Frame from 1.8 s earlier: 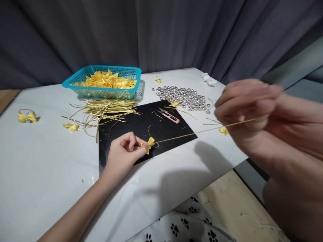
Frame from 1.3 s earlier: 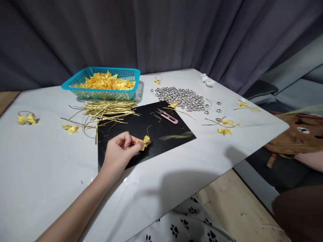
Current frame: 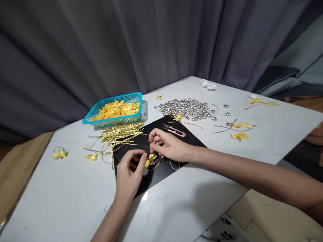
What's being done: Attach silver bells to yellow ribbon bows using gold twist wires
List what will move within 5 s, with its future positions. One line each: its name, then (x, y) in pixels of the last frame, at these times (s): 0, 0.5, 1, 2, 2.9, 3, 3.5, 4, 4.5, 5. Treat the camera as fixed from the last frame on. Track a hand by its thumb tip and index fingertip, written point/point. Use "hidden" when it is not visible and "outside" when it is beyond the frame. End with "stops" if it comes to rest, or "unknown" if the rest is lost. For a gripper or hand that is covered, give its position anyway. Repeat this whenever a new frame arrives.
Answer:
long gold twist wire: (154, 149) (141, 148) (139, 141) (140, 137) (150, 150) (152, 152) (160, 163) (159, 164) stops
left hand: (147, 155)/(147, 155) (133, 148)/(130, 150) (114, 148)/(112, 151) unknown
right hand: (150, 148)/(150, 144) (156, 152)/(154, 151) (163, 135)/(165, 139) (168, 121)/(169, 123) (153, 156)/(149, 160) (153, 155)/(149, 159) (154, 150)/(157, 152) (152, 161)/(151, 159) (151, 152)/(154, 154) (153, 156)/(151, 158)

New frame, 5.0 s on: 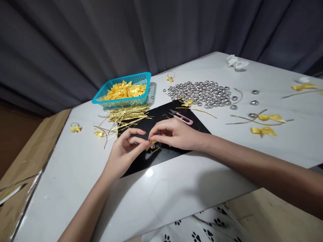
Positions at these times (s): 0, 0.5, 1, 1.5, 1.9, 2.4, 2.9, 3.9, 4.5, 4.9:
long gold twist wire: (155, 149) (146, 119) (142, 129) (140, 141) (139, 141) (137, 141) (135, 141) (137, 160) (155, 138) hidden
left hand: (150, 141)/(144, 134) (127, 134)/(131, 144) (97, 151)/(99, 162) (84, 159)/(88, 169) (86, 150)/(85, 161) (80, 156)/(81, 166) (76, 174)/(78, 184) unknown
right hand: (152, 139)/(150, 141) (167, 105)/(167, 107) (167, 118)/(168, 120) (162, 127)/(159, 125) (121, 150)/(122, 156) (94, 172)/(96, 161) (154, 132)/(153, 133) (157, 138)/(157, 140) (160, 134)/(161, 136) (183, 120)/(189, 114)

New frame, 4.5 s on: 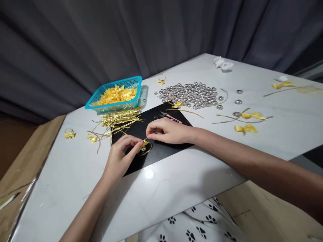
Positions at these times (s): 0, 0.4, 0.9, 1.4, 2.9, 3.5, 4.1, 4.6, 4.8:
pink thread snips: (171, 118) (171, 118) (172, 112) (170, 145) (160, 166) (159, 166) (159, 166) (160, 163) (169, 137)
left hand: (142, 143)/(143, 145) (142, 144)/(142, 145) (144, 147)/(142, 139) (144, 149)/(141, 142) (143, 150)/(140, 140) (144, 153)/(140, 144) (144, 155)/(138, 147) stops
right hand: (149, 136)/(150, 138) (172, 122)/(178, 116) (178, 119)/(177, 115) (171, 139)/(172, 157) (156, 157)/(158, 173) (153, 158)/(159, 171) (154, 157)/(159, 170) (156, 155)/(161, 168) (166, 141)/(173, 147)

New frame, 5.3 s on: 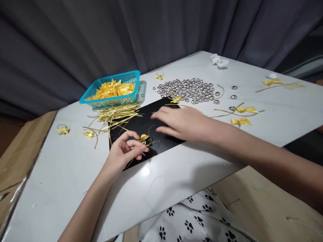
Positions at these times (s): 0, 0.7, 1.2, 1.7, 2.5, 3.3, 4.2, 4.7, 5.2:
pink thread snips: (177, 124) (185, 118) stops
left hand: (146, 144)/(138, 140) (144, 145)/(139, 131) (144, 142)/(147, 146) (142, 140)/(146, 140) (135, 136)/(139, 132) (142, 139)/(145, 143) (142, 138)/(145, 139) (140, 140)/(142, 133) (146, 142)/(145, 141)
right hand: (161, 129)/(159, 122) (145, 146)/(141, 147) (146, 132)/(146, 136) (148, 134)/(148, 137) (147, 134)/(148, 137) (143, 142)/(146, 139) (146, 134)/(149, 136) (147, 136)/(146, 137) (152, 138)/(147, 139)

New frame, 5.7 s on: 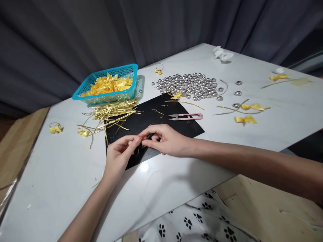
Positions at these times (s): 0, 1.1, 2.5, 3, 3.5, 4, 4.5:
right hand: (142, 141)/(138, 140) (142, 138)/(144, 139) stops

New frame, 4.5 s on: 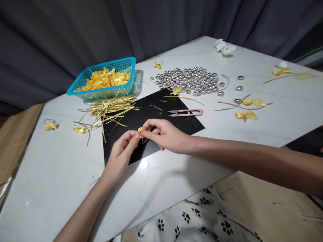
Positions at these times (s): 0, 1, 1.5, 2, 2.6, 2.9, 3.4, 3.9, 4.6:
long gold twist wire: hidden hidden hidden hidden (147, 136) (146, 134) (147, 134) (133, 135) hidden
left hand: (140, 134)/(141, 140) (141, 134)/(141, 139) (139, 133)/(139, 140) (140, 133)/(139, 140) (141, 136)/(140, 140) (141, 136)/(139, 142) (139, 140)/(137, 147) unknown
right hand: (142, 133)/(144, 135) (145, 137)/(141, 139) (142, 136)/(141, 138) (146, 133)/(146, 137) (150, 129)/(151, 132) (153, 128)/(154, 132) (156, 125)/(158, 130) (166, 113)/(168, 116) (145, 133)/(150, 145)

